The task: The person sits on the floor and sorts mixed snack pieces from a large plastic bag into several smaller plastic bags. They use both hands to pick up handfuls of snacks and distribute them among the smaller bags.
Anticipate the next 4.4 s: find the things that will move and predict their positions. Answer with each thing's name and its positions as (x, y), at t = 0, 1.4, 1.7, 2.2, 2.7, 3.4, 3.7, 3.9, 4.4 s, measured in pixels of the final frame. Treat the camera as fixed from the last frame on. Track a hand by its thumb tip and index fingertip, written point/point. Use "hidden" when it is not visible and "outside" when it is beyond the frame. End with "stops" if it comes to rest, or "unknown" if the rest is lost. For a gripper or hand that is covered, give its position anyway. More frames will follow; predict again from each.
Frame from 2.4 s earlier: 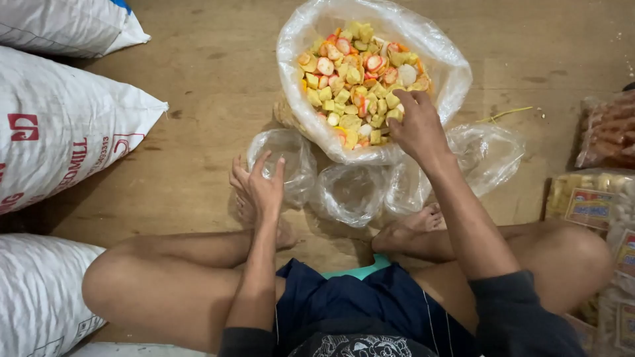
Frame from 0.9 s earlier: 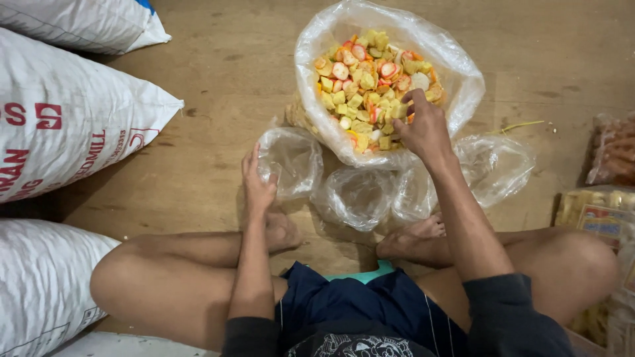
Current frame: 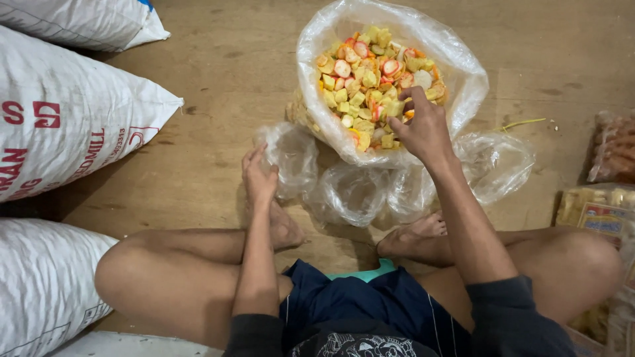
small clear plastic bag: (288, 161) (281, 155) (273, 152) (287, 150) (292, 148) (290, 153) stops
yellow cube snack pieces: hidden (304, 173) (302, 161) (287, 154) (291, 156) (284, 149) stops
left hand: (276, 168)/(266, 144) (287, 162)/(281, 151) (270, 175)/(257, 153) (277, 181)/(270, 159) (277, 174)/(273, 151) (282, 173)/(276, 145) (272, 175)/(265, 147) (275, 173)/(267, 147) (269, 147)/(265, 142)
right hand: (393, 122)/(403, 100) (301, 186)/(302, 166) (300, 171)/(306, 155) (284, 163)/(291, 149) (291, 167)/(291, 149) (300, 175)/(301, 172) (298, 167)/(314, 177) (301, 166)/(315, 175) (360, 132)/(356, 121)

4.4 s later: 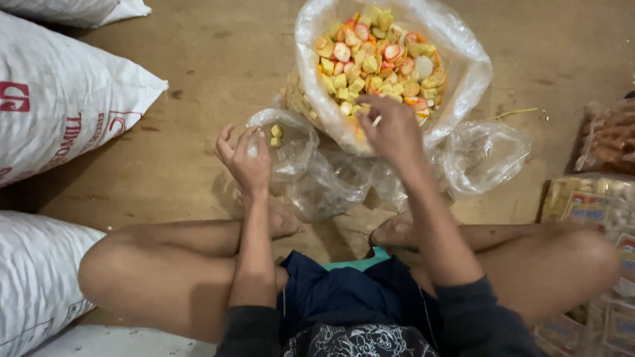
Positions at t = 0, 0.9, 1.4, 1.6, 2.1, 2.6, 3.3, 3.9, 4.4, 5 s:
small clear plastic bag: (332, 184) (349, 183) (342, 190) (341, 191) (350, 187) (348, 182) (354, 183) stops
round yellow chip: hidden hidden (349, 192) (334, 190) hidden hidden hidden hidden hidden hidden
left hand: (262, 136)/(257, 130) (345, 177)/(333, 175) (323, 204)/(325, 179) (329, 203)/(322, 174) (326, 208)/(317, 176) (332, 206)/(316, 180) (332, 181)/(326, 169) (330, 177)/(325, 170) (333, 176)/(330, 168) (334, 176)/(331, 168)
right hand: (359, 120)/(355, 108) (377, 127)/(377, 121) (355, 193)/(359, 193) (349, 190)/(350, 186) (365, 194)/(372, 187) (374, 178)/(380, 172) (377, 134)/(378, 133) (402, 159)/(403, 161) (387, 160)/(387, 156) (424, 118)/(422, 111)

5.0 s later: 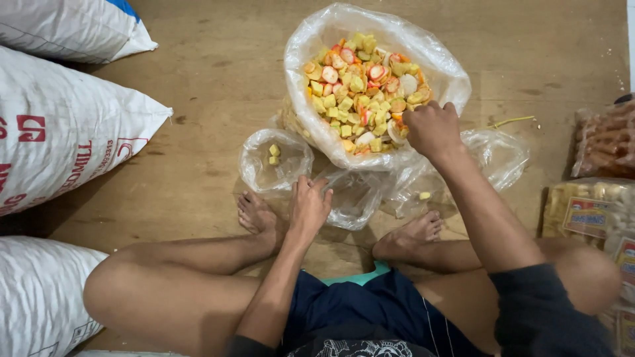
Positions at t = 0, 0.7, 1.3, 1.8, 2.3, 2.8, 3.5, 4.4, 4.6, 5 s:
small clear plastic bag: (352, 198) (352, 198) (352, 198) (352, 198) (352, 198) (352, 198) (341, 195) (339, 196) (341, 198) (340, 203)
small clear plastic bag: (415, 190) (415, 190) (415, 190) (415, 190) (415, 190) (415, 190) (432, 181) (418, 189) stops
left hand: (330, 192)/(327, 184) (329, 183)/(328, 166) (293, 169)/(291, 156) (282, 166)/(274, 151) (302, 165)/(298, 149) (333, 163)/(334, 155) (391, 199)/(394, 193) (350, 222)/(348, 216) (360, 213)/(357, 203) (389, 206)/(381, 197)
right hand: (414, 134)/(412, 127) (367, 138)/(371, 123) (355, 145)/(356, 131) (385, 136)/(385, 123) (374, 133)/(370, 115) (432, 146)/(427, 129) (387, 191)/(390, 182) (411, 209)/(413, 203) (412, 214)/(417, 208) (414, 217)/(417, 213)

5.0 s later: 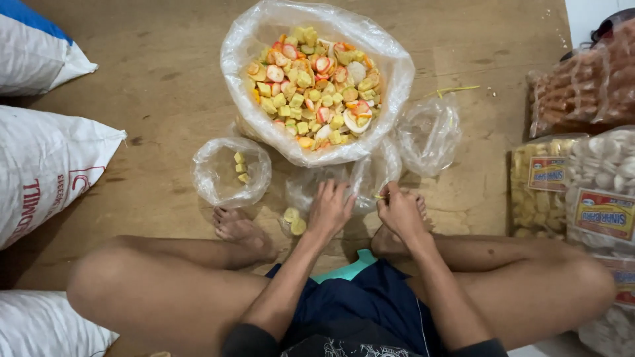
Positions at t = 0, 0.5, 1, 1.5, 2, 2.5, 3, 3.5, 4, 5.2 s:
left hand: (354, 194)/(346, 186) (378, 189)/(375, 181) (355, 188)/(354, 167) (356, 186)/(355, 180) (317, 210)/(315, 206) (327, 129)/(326, 127) (336, 130)/(335, 119) (298, 125)/(301, 111) (294, 117)/(301, 112) (329, 129)/(329, 125)
right hand: (382, 201)/(385, 196) (384, 201)/(385, 193) (404, 190)/(405, 173) (387, 175)/(389, 158) (356, 108)/(345, 100) (337, 77)/(344, 67) (356, 109)/(360, 93) (370, 161)/(371, 155) (367, 111)/(364, 100) (391, 158)/(390, 152)

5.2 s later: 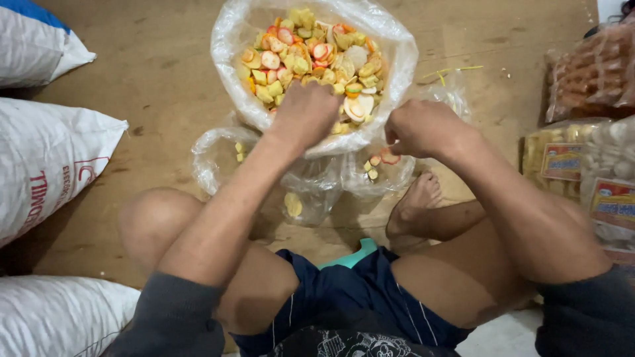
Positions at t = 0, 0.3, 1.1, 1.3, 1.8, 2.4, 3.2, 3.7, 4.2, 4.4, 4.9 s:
left hand: (331, 119)/(331, 115) (309, 109)/(307, 102) (321, 106)/(318, 102) (353, 107)/(340, 95) (323, 116)/(323, 100) (316, 115)/(317, 105) (336, 124)/(341, 108) (357, 121)/(350, 110) (371, 119)/(361, 109) (382, 107)/(372, 98) (343, 97)/(340, 91)
right hand: (394, 149)/(394, 143) (399, 144)/(396, 133) (381, 117)/(382, 109) (371, 106)/(372, 87) (394, 146)/(394, 141) (385, 124)/(382, 113) (391, 132)/(391, 129) (393, 130)/(388, 118) (392, 117)/(387, 101) (380, 104)/(381, 91) (405, 146)/(398, 138)

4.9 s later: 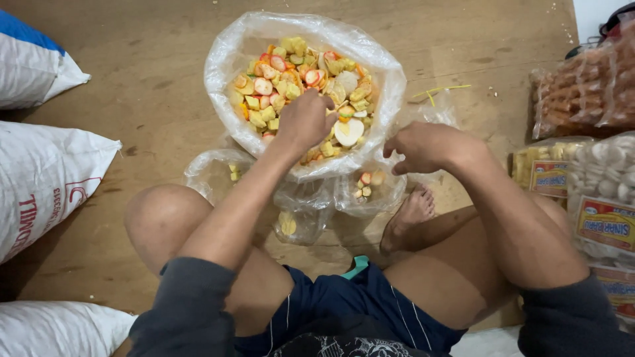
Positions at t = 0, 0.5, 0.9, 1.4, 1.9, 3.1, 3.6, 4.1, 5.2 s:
left hand: (337, 119)/(334, 114) (350, 121)/(341, 116) (344, 121)/(336, 119) (370, 127)/(373, 125) (345, 137)/(339, 122) (324, 133)/(316, 118) (293, 117)/(294, 117) (295, 119)/(294, 120) (298, 151)/(300, 144)
right hand: (398, 170)/(391, 161) (392, 164)/(386, 151) (387, 160)/(384, 148) (377, 129)/(377, 119) (391, 168)/(392, 159) (390, 174)/(383, 164) (382, 163)/(375, 150) (378, 161)/(373, 149) (385, 177)/(379, 164)

